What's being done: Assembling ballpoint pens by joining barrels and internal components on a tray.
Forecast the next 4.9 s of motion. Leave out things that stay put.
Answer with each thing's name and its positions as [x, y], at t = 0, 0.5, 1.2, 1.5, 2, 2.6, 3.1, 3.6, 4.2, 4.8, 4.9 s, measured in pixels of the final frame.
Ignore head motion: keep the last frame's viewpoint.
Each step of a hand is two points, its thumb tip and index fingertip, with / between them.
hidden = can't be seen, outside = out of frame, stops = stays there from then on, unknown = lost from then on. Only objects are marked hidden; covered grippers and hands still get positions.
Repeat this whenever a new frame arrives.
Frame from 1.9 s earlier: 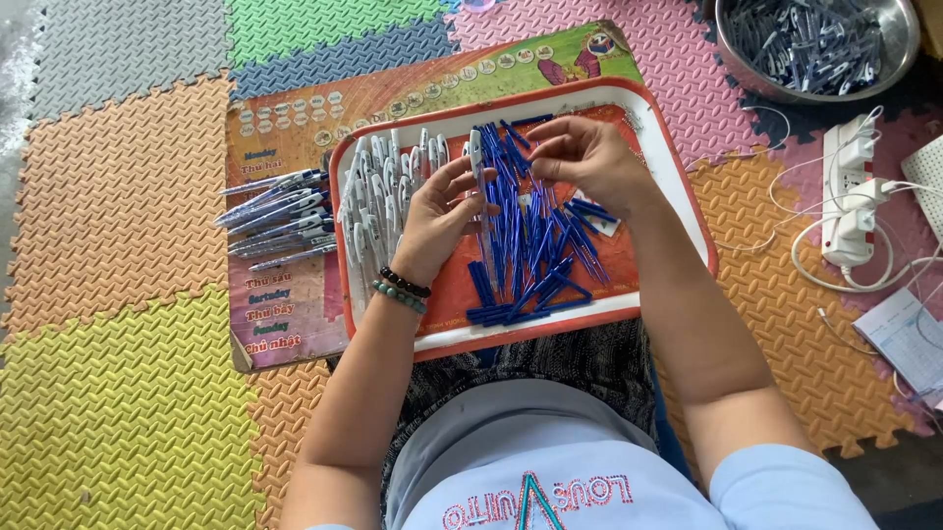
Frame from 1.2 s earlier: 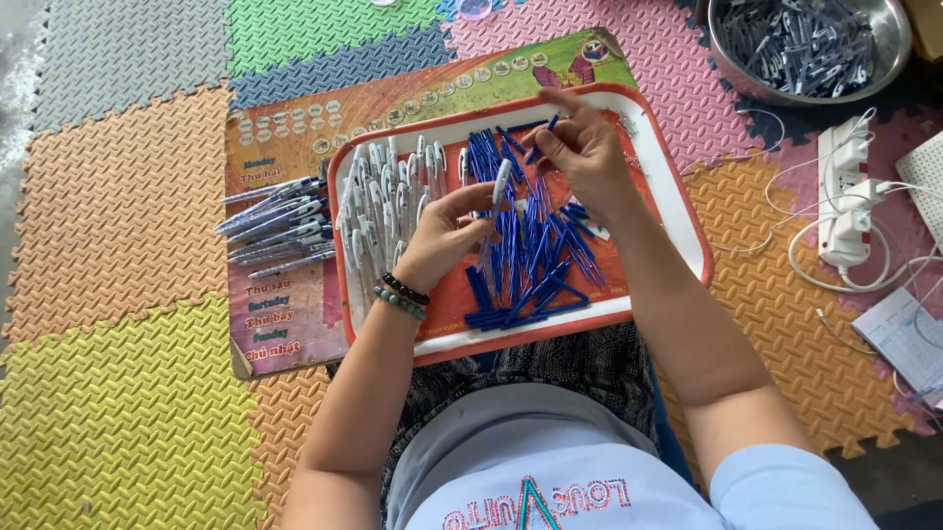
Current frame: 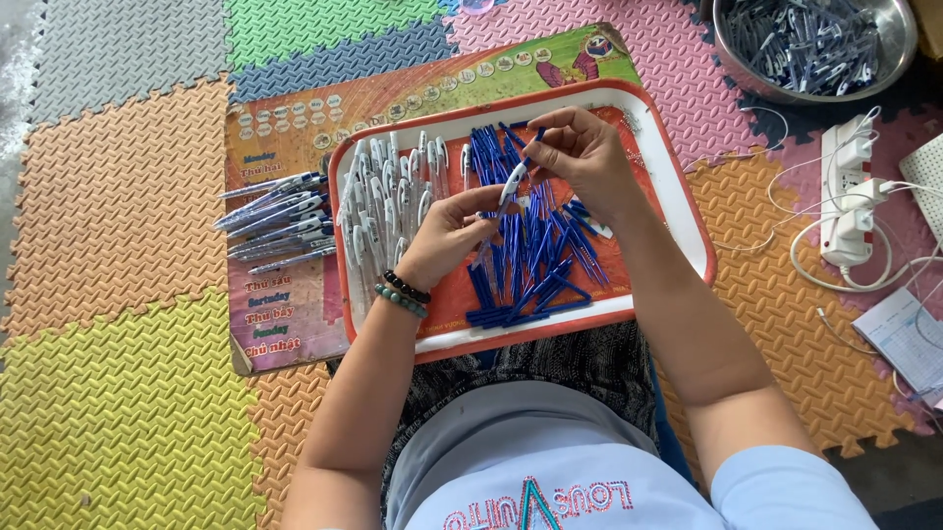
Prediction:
short blue pen tube: [533, 146] [536, 148] [534, 146] [532, 148] [533, 151] [531, 151] [536, 149] [536, 145] [536, 145] [553, 128] [552, 127]
right hand: [531, 144]/[534, 124] [530, 146]/[533, 129] [530, 151]/[523, 124] [529, 153]/[520, 129] [528, 153]/[520, 136] [526, 154]/[519, 133] [530, 148]/[534, 135] [540, 143]/[535, 120] [533, 154]/[535, 120] [553, 128]/[562, 100] [551, 129]/[561, 102]

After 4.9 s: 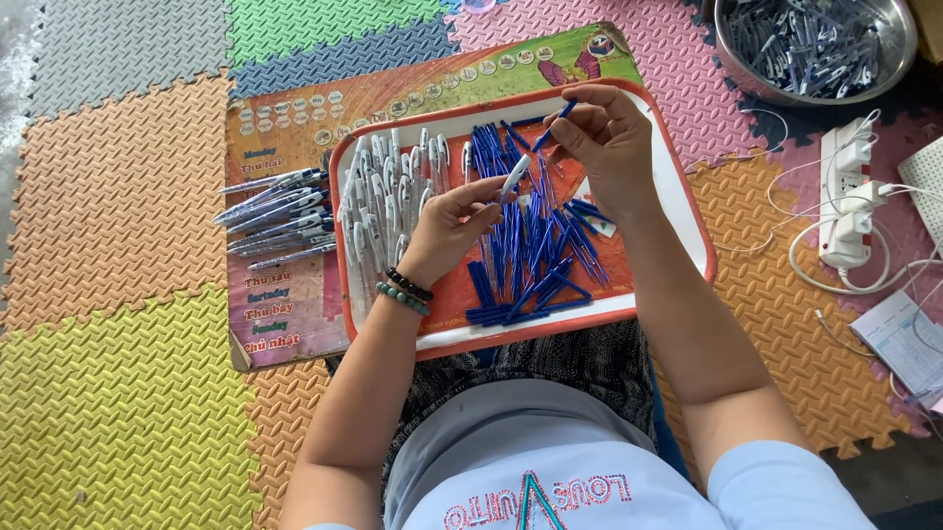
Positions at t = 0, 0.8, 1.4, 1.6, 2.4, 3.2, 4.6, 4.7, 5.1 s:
short blue pen tube: [554, 125] [543, 137] [538, 142] [540, 138] [534, 139] [515, 143] [495, 173] [491, 169] [504, 153]
right hand: [553, 127]/[564, 99] [539, 145]/[535, 120] [536, 145]/[530, 124] [537, 143]/[537, 123] [530, 142]/[526, 119] [513, 151]/[516, 124] [487, 176]/[479, 159] [489, 172]/[481, 156] [506, 152]/[500, 129]

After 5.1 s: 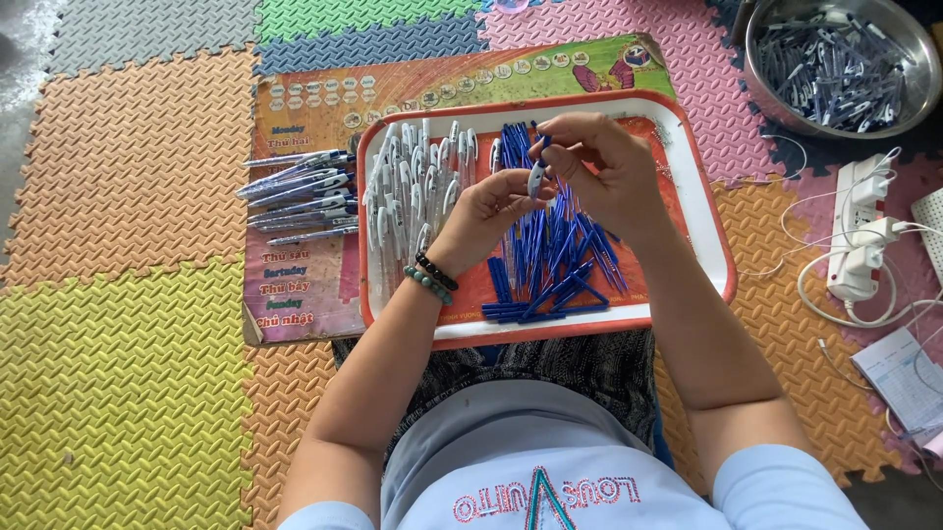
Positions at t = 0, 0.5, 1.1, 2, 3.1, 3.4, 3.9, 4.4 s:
clear pen barrel with white clip: [535, 185] [530, 176] [528, 180] [528, 181] [529, 180] [529, 181] [526, 180] [303, 149]
short blue pen tube: [544, 150] [571, 140] [564, 153] hidden hidden hidden [559, 155] hidden
left hand: [535, 198]/[547, 177] [519, 191]/[531, 166] [514, 198]/[524, 175] [513, 196]/[524, 178] [517, 198]/[527, 177] [516, 198]/[527, 179] [511, 202]/[522, 180] [291, 160]/[304, 145]
right hand: [546, 150]/[543, 126] [587, 131]/[583, 126] [566, 148]/[568, 151] [561, 150]/[566, 157] [565, 152]/[569, 152] [563, 149]/[565, 155] [563, 146]/[563, 150] [615, 122]/[617, 121]

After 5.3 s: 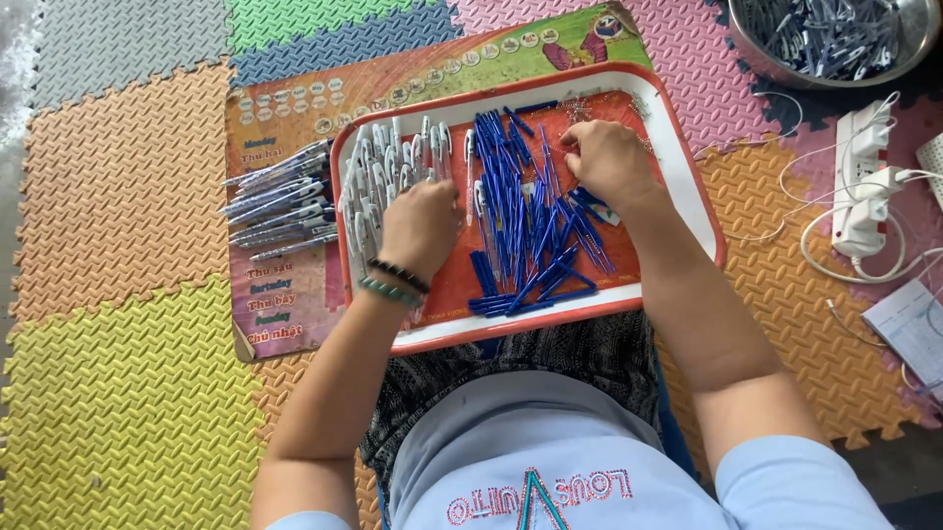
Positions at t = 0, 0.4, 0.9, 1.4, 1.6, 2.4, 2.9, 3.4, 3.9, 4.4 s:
clear pen barrel with white clip: [470, 172] [470, 172] [489, 144] [483, 146] [475, 141] [489, 162] [523, 181] [503, 169] [460, 138] [475, 156]
thin blue ink refill: hidden hidden hidden hidden hidden hidden hidden hidden [513, 170] [528, 113]
tiny metal spring: hidden [562, 138] [517, 155] [508, 163] [506, 161] [527, 132] [532, 134] [526, 132] hidden hidden
left hand: [457, 215]/[454, 208] [470, 186]/[461, 183] [514, 172]/[502, 166] [503, 171]/[505, 174] [502, 164]/[499, 168] [507, 191]/[493, 170] [520, 213]/[522, 168] [505, 199]/[504, 154] [474, 164]/[454, 123] [483, 177]/[468, 126]
right hand: [566, 158]/[563, 148] [570, 146]/[565, 139] [530, 154]/[519, 143] [512, 164]/[510, 154] [509, 164]/[507, 147] [525, 138]/[528, 124] [536, 125]/[541, 119] [529, 129]/[534, 132] [509, 174]/[511, 159] [562, 121]/[549, 110]

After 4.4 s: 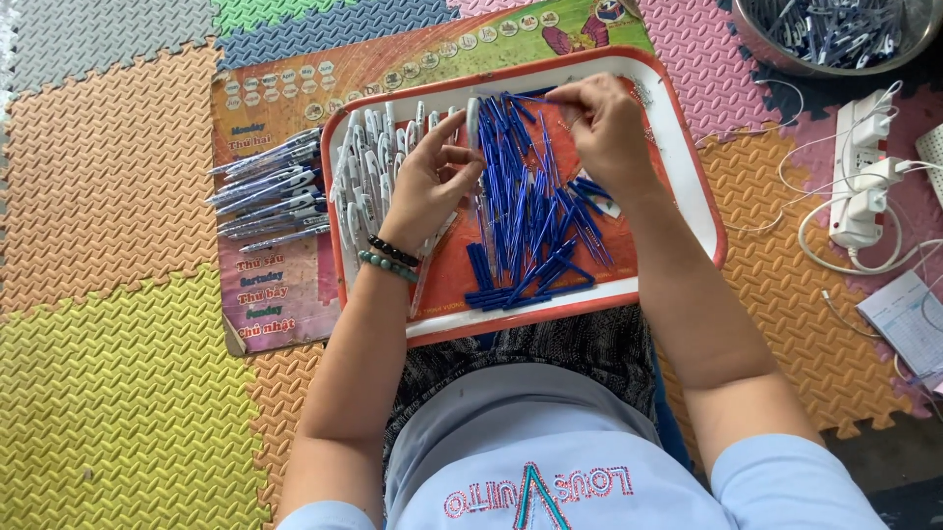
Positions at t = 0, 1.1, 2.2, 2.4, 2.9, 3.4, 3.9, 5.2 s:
clear pen barrel with white clip: [474, 144] [503, 171] [499, 166] [500, 168] [501, 173] [509, 178] [506, 170] [505, 153]
thin blue ink refill: [528, 99] [523, 133] hidden hidden hidden hidden hidden hidden
short blue pen tube: hidden hidden [536, 116] [541, 110] [539, 132] [542, 120] [518, 128] [535, 107]
left hand: [481, 165]/[465, 112] [500, 203]/[510, 171] [499, 191]/[501, 163] [501, 192]/[505, 168] [499, 195]/[508, 175] [506, 202]/[514, 178] [509, 193]/[511, 164] [500, 179]/[506, 153]
right hand: [562, 107]/[549, 96] [531, 131]/[514, 118] [552, 127]/[540, 119] [550, 115]/[538, 105] [546, 135]/[531, 126] [543, 112]/[535, 94] [517, 130]/[515, 106] [543, 101]/[535, 91]

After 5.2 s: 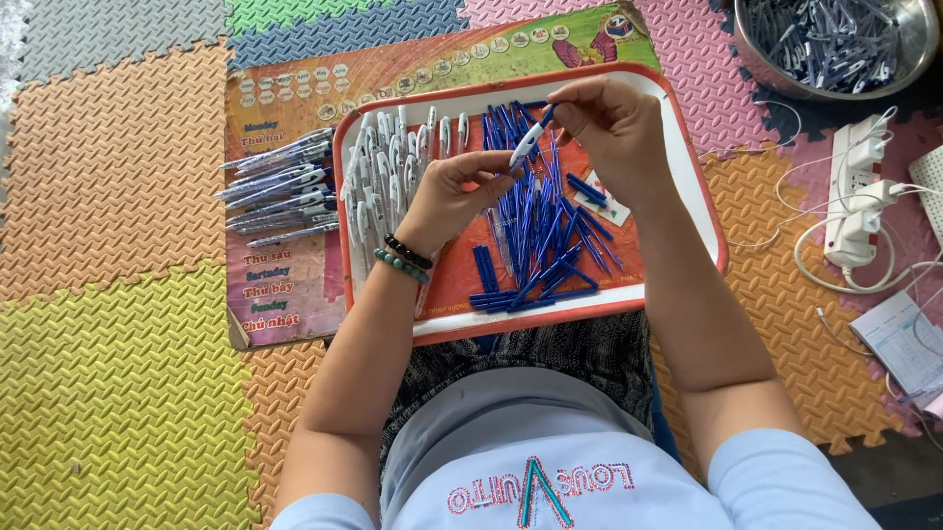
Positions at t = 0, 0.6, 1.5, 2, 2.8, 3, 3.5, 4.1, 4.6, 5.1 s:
clear pen barrel with white clip: [516, 159] [517, 157] [517, 161] [424, 106] [288, 128] stops
clear pen barrel with white clip: hidden hidden hidden [495, 223] [495, 223] [495, 223] [495, 223] [497, 173] [499, 170] [487, 151]
tiny metal spring: hidden hidden hidden hidden hidden hidden [549, 122] [530, 129] [513, 144] hidden
left hand: [510, 184]/[517, 159] [508, 183]/[516, 158] [509, 184]/[520, 164] [411, 138]/[424, 115] [363, 152]/[368, 142] [436, 196]/[439, 194] [499, 185]/[477, 194] [510, 158]/[507, 148] [503, 154]/[509, 140] [491, 149]/[497, 123]
right hand: [557, 108]/[549, 99] [547, 120]/[545, 115] [549, 127]/[541, 122] [547, 121]/[546, 99] [559, 146]/[556, 140] [545, 155]/[548, 150] [559, 132]/[551, 122] [529, 132]/[535, 120] [517, 143]/[515, 139] [519, 177]/[526, 179]

